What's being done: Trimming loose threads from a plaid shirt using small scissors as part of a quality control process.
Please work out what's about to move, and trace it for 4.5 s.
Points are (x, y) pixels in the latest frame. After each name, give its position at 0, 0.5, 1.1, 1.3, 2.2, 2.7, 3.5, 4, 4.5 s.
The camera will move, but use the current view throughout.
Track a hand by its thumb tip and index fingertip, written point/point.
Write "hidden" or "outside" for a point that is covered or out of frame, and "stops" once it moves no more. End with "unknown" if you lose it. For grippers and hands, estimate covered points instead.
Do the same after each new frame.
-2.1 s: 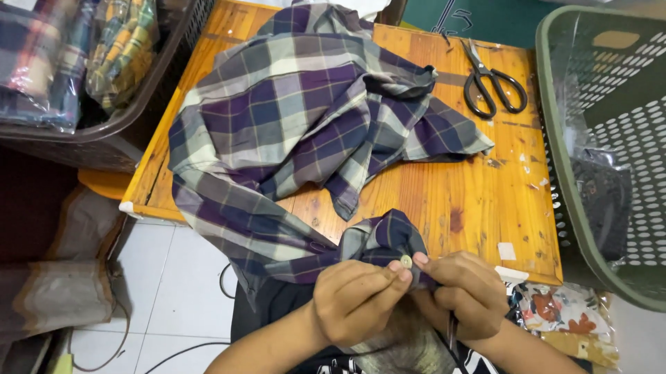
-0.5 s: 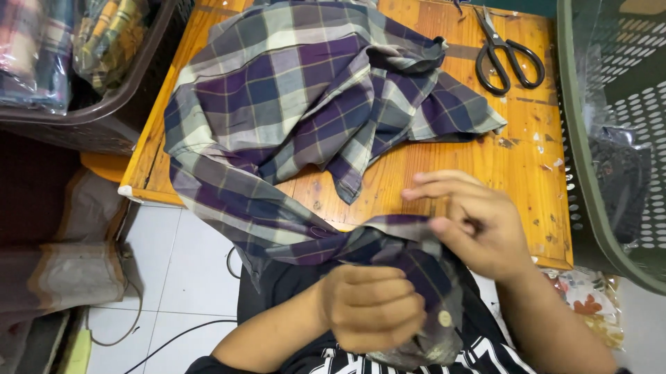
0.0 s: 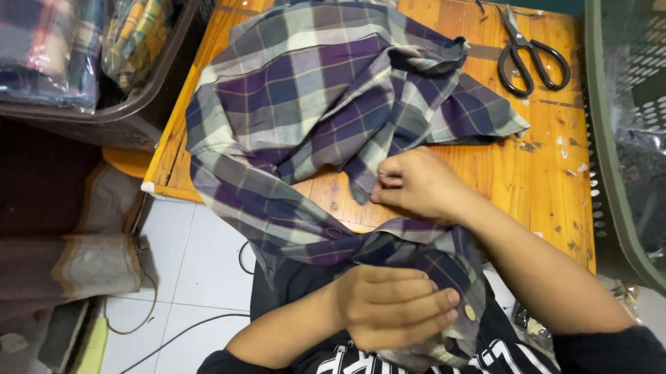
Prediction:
purple plaid shirt: (328, 130) (314, 126) (350, 109) (348, 111) (333, 99) (334, 98) (343, 157) (345, 187) (376, 208)
small black thread snips: (557, 205) (626, 177) (503, 173) (501, 172) (458, 87) (473, 92) (485, 95) (445, 171) (446, 125)
left hand: (436, 320)/(452, 313) (329, 179)/(332, 175) (368, 183)/(362, 190) (368, 191)/(362, 196) (353, 161)/(327, 112) (357, 153)/(347, 127) (325, 286)/(336, 290) (359, 172)/(351, 168) (332, 361)/(341, 315)
right hand: (375, 193)/(399, 188) (563, 151)/(574, 190) (430, 167)/(486, 194) (441, 160)/(489, 184) (440, 90)/(456, 90) (439, 96)/(454, 89) (454, 91)/(485, 99) (414, 200)/(431, 197) (407, 141)/(450, 130)

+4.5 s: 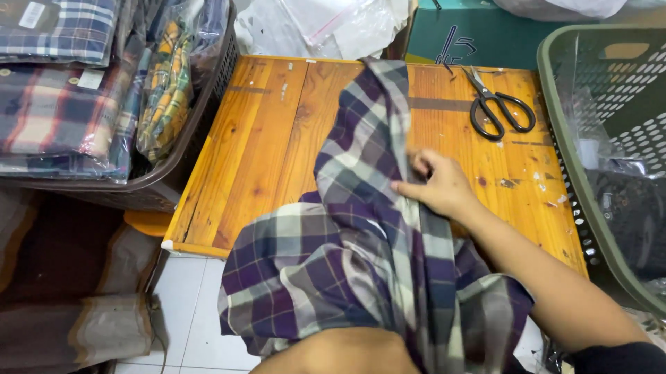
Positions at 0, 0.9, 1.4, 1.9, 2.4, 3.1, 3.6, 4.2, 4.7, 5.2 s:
purple plaid shirt: (369, 249) (392, 290) (384, 282) (369, 301) (361, 320) (362, 316) (357, 317) (375, 310) stops
small black thread snips: (426, 171) (410, 174) (441, 194) (482, 233) (456, 265) (467, 259) (461, 239) (428, 211) (425, 218) (423, 223)
left hand: outside/(344, 353) (394, 279)/(405, 271) (387, 243)/(363, 192) (341, 222)/(347, 245) (342, 248)/(350, 271) (328, 239)/(315, 218) (334, 273)/(337, 257) (376, 246)/(378, 240) (375, 243)/(373, 235) (393, 268)/(389, 229)
right hand: (394, 187)/(429, 175) (390, 186)/(413, 175) (389, 198)/(439, 208) (418, 255)/(483, 244) (392, 275)/(445, 270) (408, 258)/(454, 262) (405, 246)/(456, 254) (388, 235)/(429, 228) (384, 249)/(427, 235) (395, 247)/(428, 233)

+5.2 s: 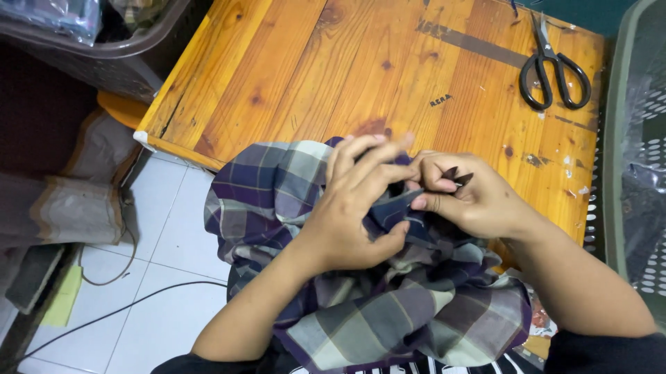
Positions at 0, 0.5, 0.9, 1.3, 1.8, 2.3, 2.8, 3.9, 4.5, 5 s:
purple plaid shirt: (369, 265) (370, 262) (374, 263) (382, 267) (373, 257) (373, 252) (378, 255) (375, 259) (384, 243) (381, 239)
small black thread snips: (453, 180) (446, 192) (433, 186) (433, 187) (434, 188) (440, 169) (423, 209) (455, 211) (484, 151) (486, 163)
left hand: (406, 222)/(415, 177) (398, 189)/(396, 180) (403, 197)/(399, 189) (405, 201)/(400, 176) (389, 176)/(388, 188) (390, 182)/(397, 185) (397, 193)/(390, 201) (415, 266)/(400, 178) (362, 181)/(370, 155) (386, 230)/(388, 149)
right hand: (411, 199)/(455, 192) (399, 177)/(430, 201) (411, 197)/(433, 187) (421, 178)/(416, 183) (398, 169)/(418, 189) (394, 177)/(432, 181) (402, 182)/(413, 192) (420, 212)/(432, 201) (462, 144)/(487, 152) (473, 142)/(486, 154)

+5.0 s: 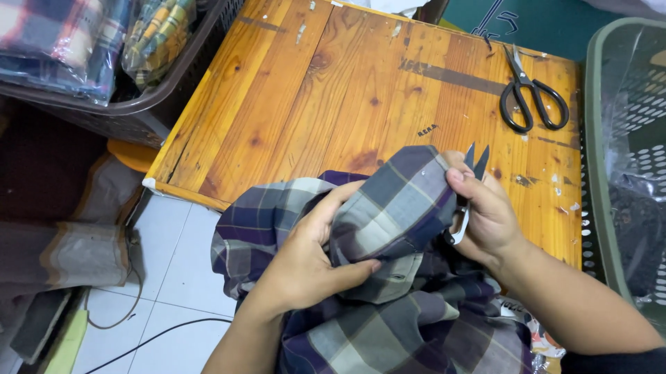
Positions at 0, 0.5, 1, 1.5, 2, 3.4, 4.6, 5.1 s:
purple plaid shirt: (375, 270) (373, 279) (375, 280) (380, 284) (381, 285) (377, 284) (391, 285) (391, 285)
small black thread snips: (467, 192) (471, 196) (475, 201) (480, 205) (484, 200) (450, 254) (426, 236) (423, 235)
left hand: (377, 262)/(374, 185) (374, 228)/(363, 206) (335, 237)/(349, 189) (374, 230)/(377, 212) (397, 250)/(392, 189) (383, 259)/(384, 231) (374, 239)/(408, 222) (373, 234)/(408, 217)
right hand: (452, 173)/(467, 183) (377, 287)/(382, 245) (435, 296)/(456, 281) (427, 198)/(470, 220) (442, 192)/(472, 208) (450, 288)/(464, 236) (431, 237)/(426, 220) (430, 231)/(426, 219)

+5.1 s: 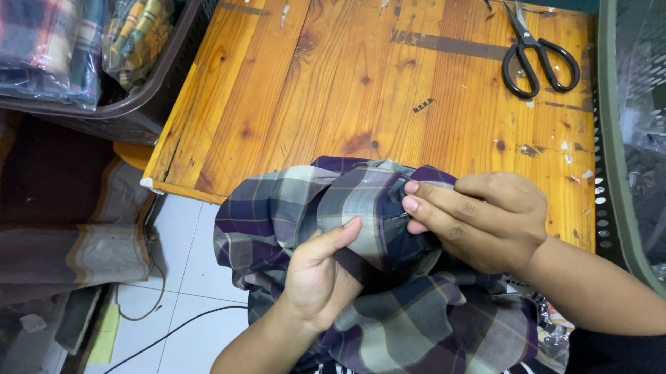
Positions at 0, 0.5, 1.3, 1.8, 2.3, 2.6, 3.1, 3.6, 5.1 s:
purple plaid shirt: (379, 270) (377, 272) (375, 272) (375, 272) (374, 272) (374, 272) (374, 271) (374, 271) (352, 264)
small black thread snips: (407, 217) (407, 217) (405, 217) (403, 216) (402, 216) (402, 215) (401, 215) (399, 212) (403, 265)
left hand: (357, 220)/(395, 199) (357, 220)/(394, 202) (358, 220)/(394, 199) (358, 216)/(396, 199) (357, 217)/(396, 200) (360, 218)/(397, 198) (359, 216)/(396, 198) (361, 215)/(394, 194) (276, 178)/(298, 161)
right hand: (415, 213)/(409, 200) (411, 214)/(411, 200) (410, 211)/(411, 203) (409, 212)/(408, 201) (410, 212)/(407, 204) (407, 212)/(409, 201) (410, 209)/(408, 204) (405, 208)/(403, 199) (382, 246)/(356, 235)

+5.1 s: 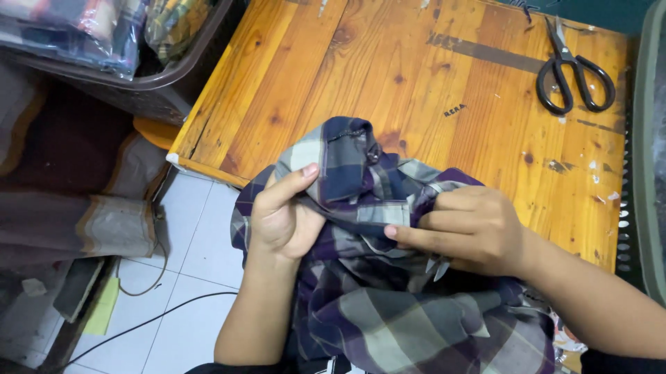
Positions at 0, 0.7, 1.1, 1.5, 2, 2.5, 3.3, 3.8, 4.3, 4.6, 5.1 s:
purple plaid shirt: (385, 260) (394, 262) (397, 262) (399, 263) (399, 263) (398, 259) (399, 260) (402, 260) (405, 259) (403, 259) (399, 260)
small black thread snips: (438, 266) hidden hidden hidden (462, 271) (433, 207) (426, 202) (438, 207) (483, 188) (473, 195) (500, 209)
left hand: (315, 166)/(339, 152) (391, 208)/(394, 181) (351, 183)/(368, 169) (354, 184)/(370, 158) (420, 225)/(400, 185) (406, 212)/(394, 180) (414, 221)/(389, 175) (411, 222)/(382, 185) (409, 219)/(375, 174) (403, 215)/(373, 168) (394, 217)/(357, 168)
right hand: (419, 245)/(390, 231) (449, 234)/(438, 247) (456, 238)/(452, 247) (467, 243)/(464, 244) (455, 244)/(447, 228) (428, 213)/(437, 192) (429, 205)/(430, 198) (442, 213)/(446, 202) (455, 189)/(457, 164) (439, 188)/(452, 173) (461, 196)/(484, 179)

